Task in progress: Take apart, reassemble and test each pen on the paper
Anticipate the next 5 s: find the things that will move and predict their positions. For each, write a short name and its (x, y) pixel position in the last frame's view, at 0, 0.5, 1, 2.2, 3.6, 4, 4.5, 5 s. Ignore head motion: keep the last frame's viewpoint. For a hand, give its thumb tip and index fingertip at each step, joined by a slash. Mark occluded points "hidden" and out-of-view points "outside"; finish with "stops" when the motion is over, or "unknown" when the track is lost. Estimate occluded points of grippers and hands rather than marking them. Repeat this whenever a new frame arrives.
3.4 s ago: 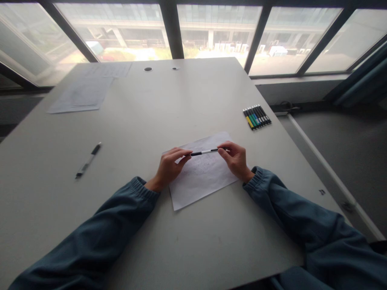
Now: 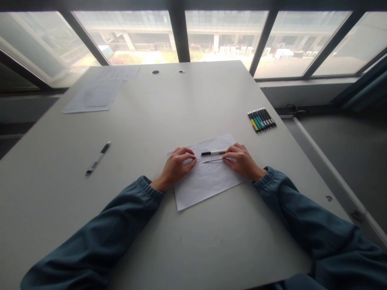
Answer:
tiny metal pen spring: hidden (195, 164) (195, 164) (196, 164) (199, 161) (200, 162) (201, 165) (204, 157)
left hand: (195, 160)/(197, 160) (188, 152)/(193, 154) (191, 154)/(193, 155) (195, 166)/(195, 166) (197, 162)/(197, 163) (199, 164)/(200, 163) (201, 168)/(202, 163) (193, 166)/(190, 165)
right hand: (224, 159)/(223, 161) (237, 143)/(233, 144) (236, 144)/(233, 145) (223, 160)/(222, 160) (222, 157)/(222, 160) (219, 162)/(218, 163) (217, 165)/(217, 167) (220, 159)/(220, 162)

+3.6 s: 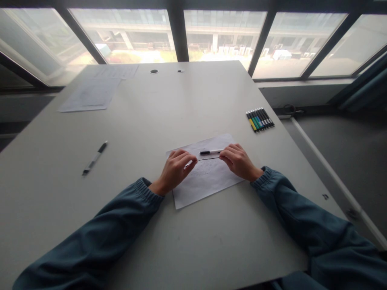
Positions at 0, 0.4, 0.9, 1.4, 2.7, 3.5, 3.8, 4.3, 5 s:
small silver pen tip cone: hidden hidden hidden (187, 165) (194, 158) (196, 159) (198, 160) stops
left hand: (195, 162)/(196, 162) (197, 164)/(198, 163) (200, 167)/(201, 163) (192, 165)/(188, 165) (194, 156)/(192, 155) (198, 162)/(198, 158) (198, 163)/(201, 160) (199, 164)/(200, 163) (197, 163)/(198, 163)
right hand: (220, 157)/(221, 160) (218, 162)/(217, 163) (216, 164)/(216, 167) (219, 159)/(219, 161) (219, 158)/(218, 160) (218, 161)/(217, 163) (217, 161)/(216, 164) (217, 163)/(215, 167) (224, 150)/(219, 145)

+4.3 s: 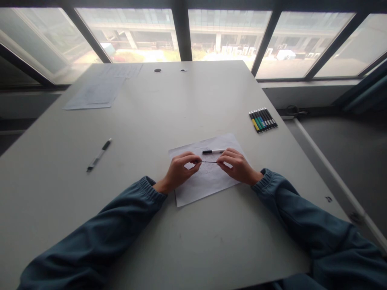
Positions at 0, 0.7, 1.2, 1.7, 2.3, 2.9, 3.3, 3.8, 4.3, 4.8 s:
clear pen barrel with black grip: (216, 151) (216, 151) (218, 155) (226, 148) (226, 147) (218, 153) (215, 156) stops
thin ink refill: (209, 162) (210, 162) (209, 162) (197, 147) (197, 148) (201, 155) (199, 157) hidden hidden hidden
small silver pen tip cone: (200, 162) (199, 162) (199, 161) (186, 151) (186, 151) (194, 156) (196, 158) stops
left hand: (201, 163)/(202, 162) (199, 163)/(201, 163) (199, 163)/(201, 162) (187, 152)/(188, 152) (187, 152)/(188, 151) (193, 157)/(195, 157) (196, 159)/(197, 159) (198, 159)/(198, 154) (199, 160)/(199, 157) (200, 162)/(199, 159)
right hand: (219, 163)/(217, 166) (226, 150)/(222, 145) (222, 156)/(223, 156) (229, 148)/(230, 150) (231, 148)/(231, 149) (225, 153)/(225, 154) (222, 155)/(222, 157) (221, 156)/(222, 157) stops

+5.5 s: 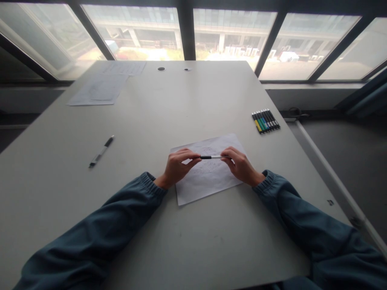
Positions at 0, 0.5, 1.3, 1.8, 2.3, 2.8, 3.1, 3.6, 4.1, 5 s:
clear pen barrel with black grip: (215, 157) (215, 159) (215, 160) (216, 161) (216, 162) (216, 162) (216, 162) (219, 164) stops
left hand: (202, 160)/(201, 157) (202, 162)/(202, 158) (202, 162)/(202, 158) (203, 164)/(204, 159) (200, 159)/(193, 167) (203, 163)/(200, 161) (203, 163)/(201, 161) (205, 167)/(204, 164) (205, 167)/(204, 163) (203, 164)/(200, 166)
right hand: (222, 159)/(220, 158) (220, 162)/(219, 161) (217, 166)/(219, 160) (218, 164)/(220, 165) (218, 164)/(221, 165) (218, 164)/(221, 165) (219, 164)/(220, 164) (219, 166)/(218, 161) (216, 167)/(218, 167) (216, 167)/(218, 169)

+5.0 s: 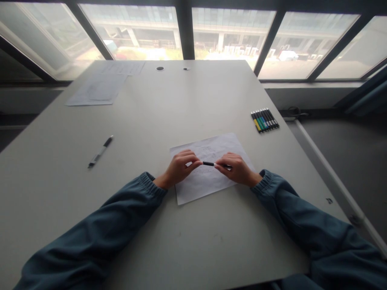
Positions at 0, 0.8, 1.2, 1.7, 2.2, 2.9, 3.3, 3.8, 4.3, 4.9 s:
clear pen barrel with black grip: (217, 165) (217, 165) (216, 166) (219, 157) (235, 153) (238, 153) (240, 144) (236, 154) (235, 156) (235, 152)
small silver pen tip cone: (201, 163) (200, 162) (201, 163) (199, 159) (224, 165) (225, 160) (222, 145) (220, 155) (219, 155) (218, 144)
left hand: (203, 164)/(199, 166) (204, 166)/(202, 162) (204, 168)/(203, 165) (202, 162)/(200, 160) (203, 166)/(206, 167) (202, 164)/(207, 154) (204, 171)/(207, 154) (205, 174)/(211, 158) unknown
right hand: (215, 166)/(217, 169) (216, 167)/(217, 168) (215, 168)/(216, 169) (224, 158)/(219, 157) (243, 136)/(243, 146) (246, 134)/(241, 146) (233, 141)/(235, 143) (222, 153)/(225, 156) (222, 154)/(226, 157) (228, 149)/(225, 147)

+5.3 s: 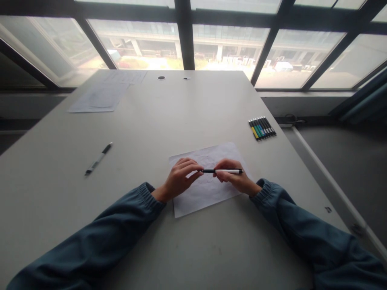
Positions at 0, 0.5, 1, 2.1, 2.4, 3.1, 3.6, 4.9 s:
clear pen barrel with black grip: (222, 171) (213, 159) (211, 157) (205, 159) (217, 145) (251, 131) stops
small silver pen tip cone: (201, 171) (194, 162) (191, 159) (187, 154) (202, 137) (245, 122) stops
left hand: (203, 174)/(204, 170) (196, 165)/(195, 162) (193, 162)/(193, 158) (189, 156)/(188, 153) (183, 151)/(184, 145) (185, 152)/(190, 156) (189, 154)/(193, 159) (192, 158)/(193, 162)
right hand: (217, 173)/(216, 171) (231, 153)/(224, 156) (231, 152)/(227, 155) (224, 164)/(223, 167) (232, 154)/(233, 158) (259, 141)/(257, 144) stops

